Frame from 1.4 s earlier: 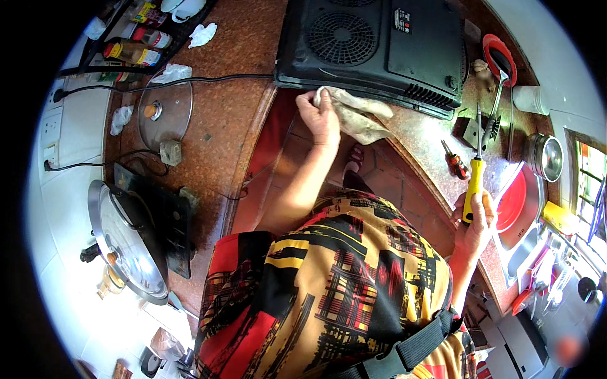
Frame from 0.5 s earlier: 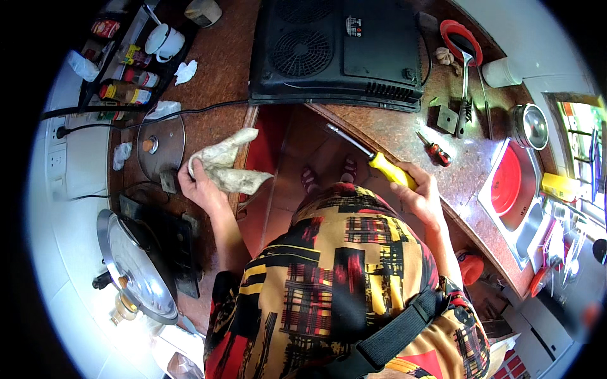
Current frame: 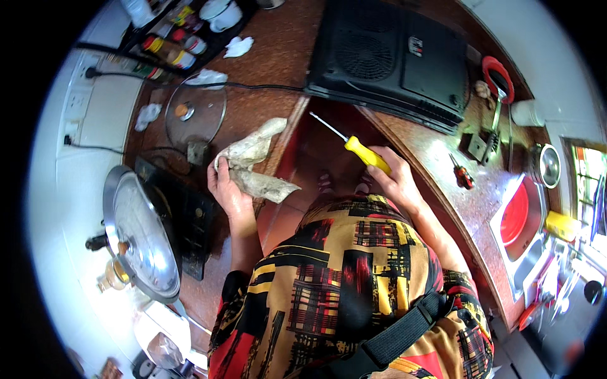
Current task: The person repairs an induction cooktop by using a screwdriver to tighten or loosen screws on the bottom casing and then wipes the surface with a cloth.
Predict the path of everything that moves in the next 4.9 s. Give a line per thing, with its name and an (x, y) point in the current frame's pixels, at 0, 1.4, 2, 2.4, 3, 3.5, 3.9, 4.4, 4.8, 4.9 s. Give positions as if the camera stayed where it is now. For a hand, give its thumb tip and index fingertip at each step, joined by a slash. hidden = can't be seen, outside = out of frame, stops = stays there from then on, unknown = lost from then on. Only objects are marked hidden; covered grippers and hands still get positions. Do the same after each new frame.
stained beige cloth: (252, 163) (381, 172) (372, 132) (374, 133) (388, 135) (391, 140) (413, 153) (402, 149) stops
yellow-handled screwdriver: (358, 148) (286, 109) stops
black induction cooktop: (391, 63) (391, 63) (409, 63) (412, 65) (413, 67) (411, 68) (408, 68) (407, 70) stops
left hand: (220, 157)/(222, 152) (334, 124)/(339, 122) (331, 83)/(341, 90) (327, 84)/(334, 90) (323, 86)/(331, 91) (317, 87)/(327, 91) (315, 86)/(326, 93) (315, 86)/(326, 93) (308, 88)/(325, 95) (306, 88)/(324, 96)
right hand: (369, 169)/(370, 151) (417, 136)/(413, 136) (395, 110)/(394, 112) (401, 113)/(402, 114) (411, 120)/(408, 124) (418, 120)/(415, 127) (454, 137)/(450, 141) (439, 131)/(435, 136) (444, 134)/(440, 138) (437, 131)/(434, 135)

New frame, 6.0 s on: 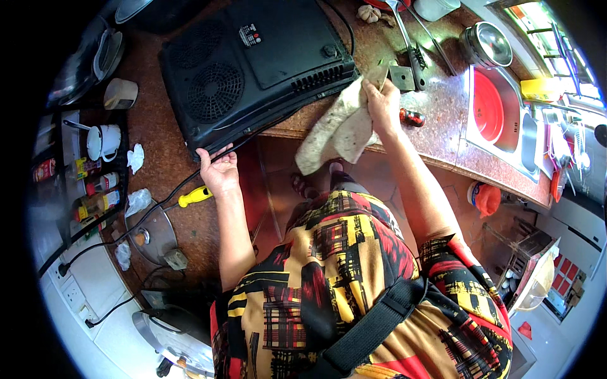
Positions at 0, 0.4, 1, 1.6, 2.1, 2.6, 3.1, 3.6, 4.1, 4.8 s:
stained beige cloth: (341, 125) (350, 122) (329, 115) (274, 133) (348, 106) (333, 91) (340, 105) (329, 105) (363, 105) (382, 123)
left hand: (194, 150)/(214, 144) (219, 160)/(234, 159) (259, 78)/(246, 50) (260, 77)/(247, 49) unknown
right hand: (361, 83)/(360, 86) (360, 78)/(361, 78) (343, 67)/(342, 70) (297, 87)/(294, 93) (367, 56)/(367, 56) (338, 42)/(346, 39) (351, 68)/(360, 67) (338, 62)/(349, 61) (362, 78)/(361, 75) (408, 109)/(385, 106)

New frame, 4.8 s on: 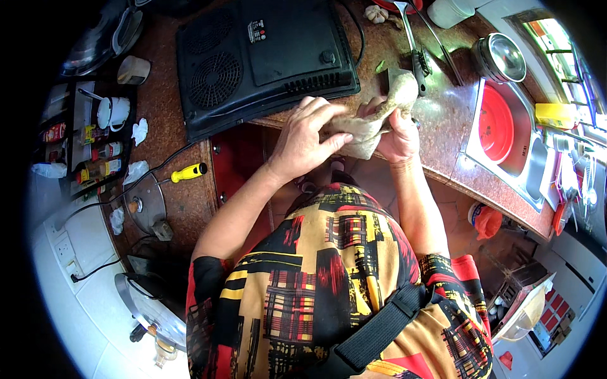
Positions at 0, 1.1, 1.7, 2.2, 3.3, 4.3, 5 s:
stained beige cloth: (368, 121) (329, 143) (324, 157) (366, 98) (349, 86) (329, 60) (324, 109)
left hand: (345, 134)/(339, 108) (313, 133)/(314, 141) (331, 125)/(328, 114) (289, 69)/(285, 43) (293, 72)/(290, 45) stops
right hand: (397, 110)/(375, 104) (355, 136)/(376, 98) (333, 121)/(335, 115) (339, 67)/(349, 54) (333, 44)/(346, 40) (332, 76)/(328, 59) (318, 65)/(320, 60)

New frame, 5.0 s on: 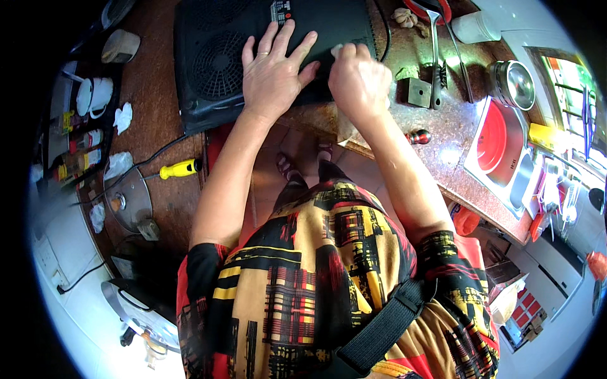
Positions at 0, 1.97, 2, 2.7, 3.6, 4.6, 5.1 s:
stained beige cloth: (343, 112) (379, 128) (386, 119) (367, 82) (349, 43) (335, 50) (418, 78)
left hand: (315, 63)/(320, 34) (305, 74)/(308, 45) (305, 74)/(308, 44) (316, 80)/(318, 51) (323, 83)/(317, 62) (325, 84)/(311, 67) (314, 83)/(300, 66)
right hand: (344, 63)/(346, 58) (375, 108)/(376, 101) (378, 93)/(380, 87) (357, 42)/(364, 33) outside (304, 6)/(311, 1) (423, 39)/(428, 41)

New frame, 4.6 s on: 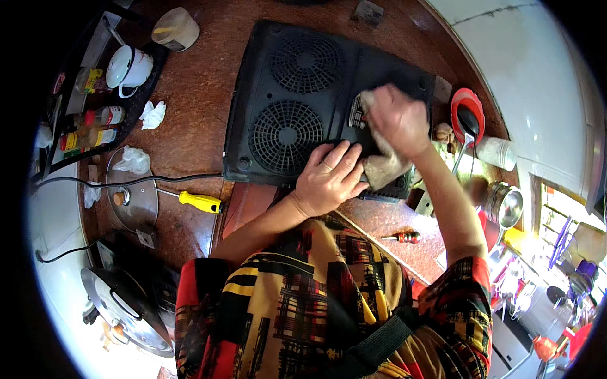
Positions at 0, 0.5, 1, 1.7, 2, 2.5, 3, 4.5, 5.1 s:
stained beige cloth: (383, 156) (432, 198) (395, 224) (358, 184) (379, 211) (408, 239) (384, 206) (393, 153) (426, 260)
left hand: (362, 183)/(358, 165) (354, 177)/(352, 163) (311, 140)/(314, 117) (302, 135)/(312, 114) (301, 133)/(312, 112) (293, 129)/(302, 107) (311, 119)/(310, 99) (371, 144)/(383, 112) (370, 139)/(373, 109)
right hand: (376, 98)/(385, 98) (453, 171)/(456, 171) (411, 210)/(421, 203) (317, 186)/(319, 180) (392, 196)/(395, 194) (433, 226)/(428, 223) (402, 188)/(403, 183) (415, 106)/(412, 104) (448, 237)/(453, 236)

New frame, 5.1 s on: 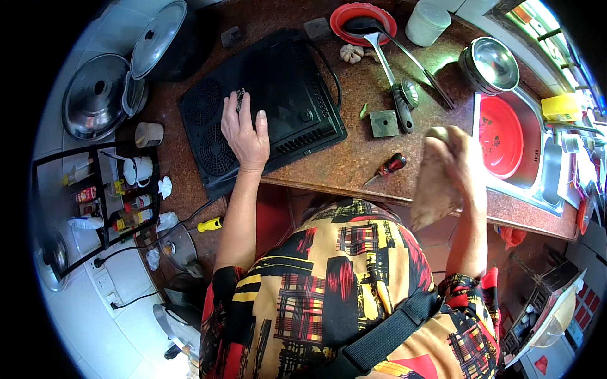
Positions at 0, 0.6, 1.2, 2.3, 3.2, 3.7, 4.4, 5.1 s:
stained beige cloth: (433, 185) (471, 157) stops
black induction cooktop: (256, 112) (256, 112) (256, 112) (256, 112) (256, 112) (256, 112) (257, 114) (248, 126)
left hand: (263, 114)/(247, 95) (229, 204)/(223, 196) (210, 193)/(204, 189) (269, 218)/(273, 213) (249, 223)/(260, 210) (206, 199)/(200, 192) (191, 139)/(199, 140) (190, 145)/(201, 146)
right hand: (427, 141)/(440, 137) (380, 147)/(380, 119) (336, 144)/(332, 126) (338, 179)/(335, 170) (270, 210)/(274, 205) (294, 188)/(293, 180) (360, 118)/(358, 123) (341, 130)/(350, 127)

